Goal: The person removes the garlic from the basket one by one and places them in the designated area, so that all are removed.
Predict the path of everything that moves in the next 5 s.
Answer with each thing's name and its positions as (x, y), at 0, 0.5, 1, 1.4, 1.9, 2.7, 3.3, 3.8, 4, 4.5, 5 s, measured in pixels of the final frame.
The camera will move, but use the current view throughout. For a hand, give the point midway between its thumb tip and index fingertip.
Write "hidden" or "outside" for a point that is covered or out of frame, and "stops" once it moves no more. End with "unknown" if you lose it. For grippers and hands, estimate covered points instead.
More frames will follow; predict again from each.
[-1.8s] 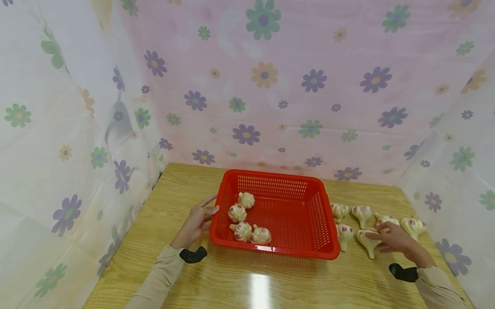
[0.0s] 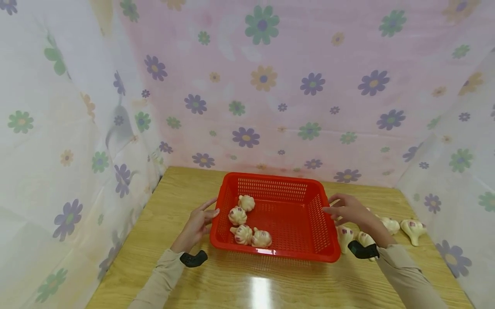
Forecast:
white garlic bulb with purple marks: (246, 203) (246, 203) (246, 203) (246, 203) (246, 203) (242, 202) (238, 199) (241, 197) (244, 196) (253, 194) (261, 192)
right hand: (331, 207) (312, 205) (292, 203) (279, 202) (269, 199) (248, 198) (241, 200) (244, 194) (247, 192) (256, 192) (265, 192)

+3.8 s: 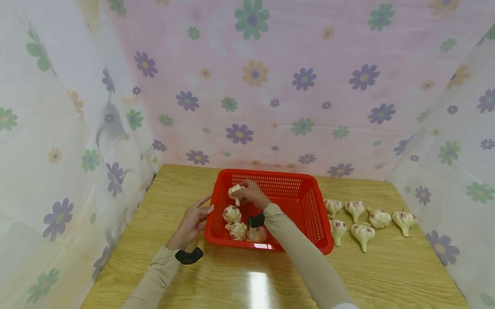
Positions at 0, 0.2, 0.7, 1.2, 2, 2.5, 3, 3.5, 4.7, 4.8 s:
white garlic bulb with purple marks: (235, 193) (239, 192) (247, 191) (255, 188) (282, 190) (295, 192) (310, 192) (329, 194) (371, 212) (374, 213)
right hand: (239, 190) (241, 189) (250, 188) (259, 188) (285, 189) (299, 191) (315, 189) (334, 194) (375, 210) (378, 211)

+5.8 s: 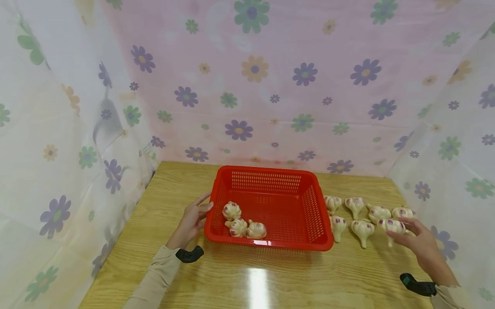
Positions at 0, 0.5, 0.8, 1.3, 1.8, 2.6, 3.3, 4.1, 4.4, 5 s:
right hand: (395, 224) (395, 228) (395, 231) (394, 230) (394, 224) (371, 209) (337, 201) (300, 208) (289, 213) (269, 223)

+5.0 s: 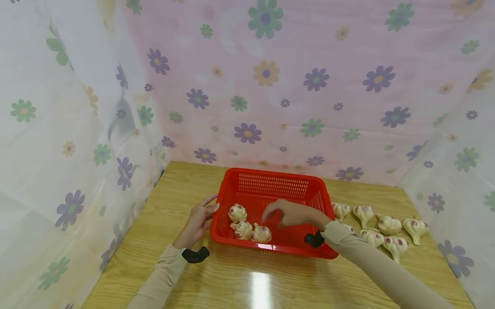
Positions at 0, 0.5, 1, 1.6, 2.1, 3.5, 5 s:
white garlic bulb with purple marks: (262, 233) (265, 236) (271, 236) (274, 233) (283, 223) (306, 216) (358, 218)
right hand: (275, 227) (268, 236) (276, 237) (278, 237) (285, 225) (307, 218) (362, 217)

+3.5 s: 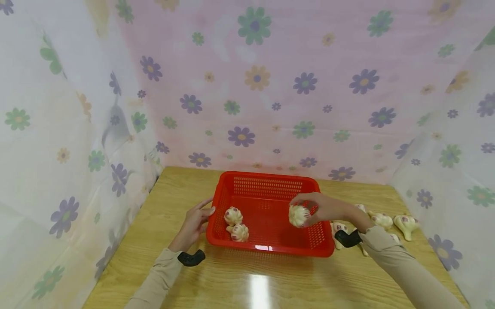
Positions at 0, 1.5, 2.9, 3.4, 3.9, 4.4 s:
white garlic bulb with purple marks: (299, 215) (350, 216) (394, 227) (408, 234) (416, 243) (416, 245)
right hand: (301, 217) (353, 215) (401, 221) (414, 229) (421, 236) (420, 239)

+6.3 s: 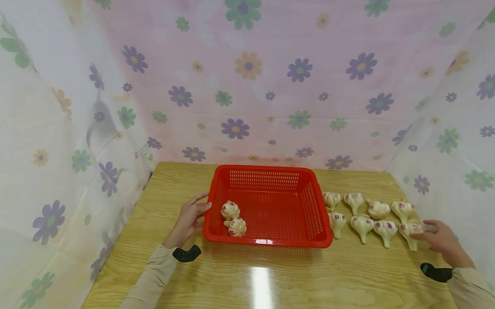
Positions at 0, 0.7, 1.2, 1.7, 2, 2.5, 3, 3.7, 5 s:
white garlic bulb with purple marks: (237, 227) (237, 227) (237, 227) (237, 227) (237, 227) (237, 227) (237, 227) (238, 230) (264, 233)
right hand: (424, 226) (388, 196) (352, 189) (317, 196) (298, 199) (274, 208) (257, 216) (244, 227) (268, 231)

